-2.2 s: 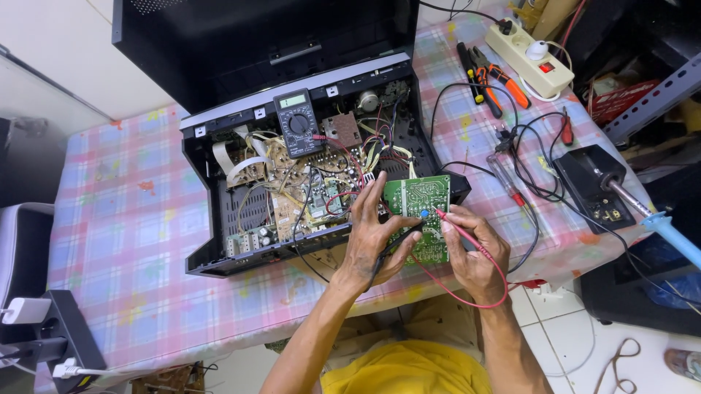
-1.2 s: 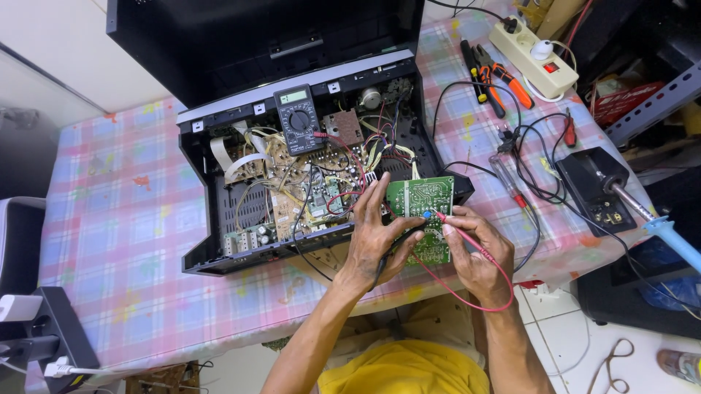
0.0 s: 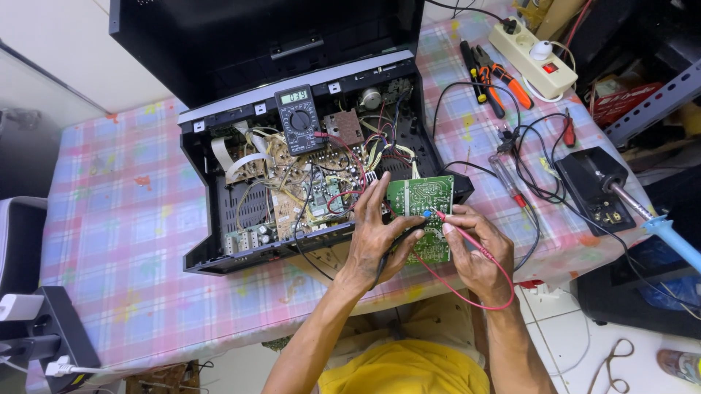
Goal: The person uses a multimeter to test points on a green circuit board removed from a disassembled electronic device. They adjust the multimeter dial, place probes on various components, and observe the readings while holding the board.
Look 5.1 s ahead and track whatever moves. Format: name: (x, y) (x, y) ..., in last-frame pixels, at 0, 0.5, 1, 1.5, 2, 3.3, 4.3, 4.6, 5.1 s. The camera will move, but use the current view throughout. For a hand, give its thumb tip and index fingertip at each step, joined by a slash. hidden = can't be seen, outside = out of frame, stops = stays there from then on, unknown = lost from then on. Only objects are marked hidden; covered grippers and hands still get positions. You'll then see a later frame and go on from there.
red multimeter probe: (459, 230) (460, 229) (474, 239) (480, 244) (479, 247) (468, 241) (469, 243) (467, 235) (465, 234)
right hand: (444, 227)/(446, 221) (445, 227)/(447, 221) (460, 233)/(463, 225) (464, 238)/(466, 231) (461, 239)/(462, 234) (450, 236)/(451, 232) (450, 236)/(453, 233) (453, 230)/(456, 224) (449, 230)/(452, 225)

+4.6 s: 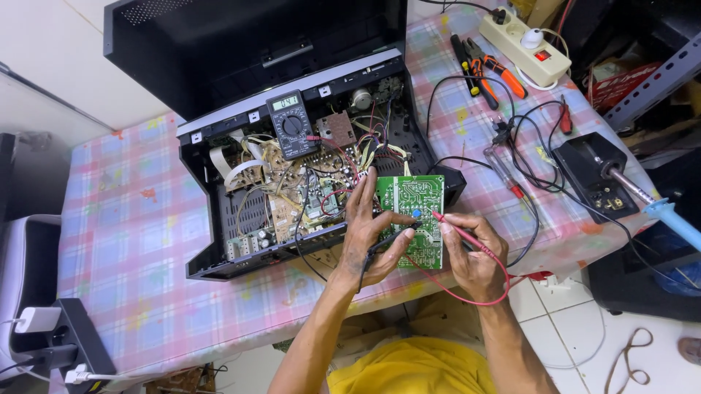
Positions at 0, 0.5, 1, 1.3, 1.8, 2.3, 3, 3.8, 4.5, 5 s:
red multimeter probe: (456, 229) (454, 228) (454, 230) (454, 229) (455, 231) (454, 231) (454, 231) (448, 244) (453, 245) (468, 238)
right hand: (442, 225)/(445, 218) (438, 225)/(441, 219) (438, 225)/(439, 221) (438, 226)/(440, 221) (438, 227)/(439, 222) (438, 227)/(440, 223) (438, 227)/(440, 223) (435, 241)/(436, 234) (441, 240)/(443, 237) (457, 237)/(463, 228)

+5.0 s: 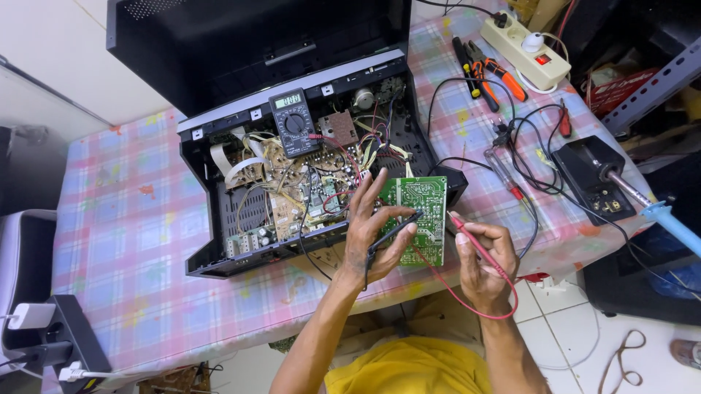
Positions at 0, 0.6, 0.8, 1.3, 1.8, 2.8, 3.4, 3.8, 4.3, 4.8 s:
left hand: (414, 224)/(414, 212) (422, 220)/(422, 209) (424, 221)/(425, 210) (423, 220)/(424, 210) (423, 220)/(424, 211) (428, 222)/(427, 209) (429, 220)/(428, 210) (428, 220)/(427, 211) (428, 220)/(428, 211) (427, 230)/(427, 221)
right hand: (459, 237)/(466, 228) (447, 238)/(449, 233) (447, 237)/(449, 232) (446, 235)/(448, 230) (447, 235)/(449, 230) (451, 234)/(456, 230) (451, 236)/(453, 232) (449, 238)/(452, 233) (449, 237)/(451, 233) (453, 232)/(458, 225)

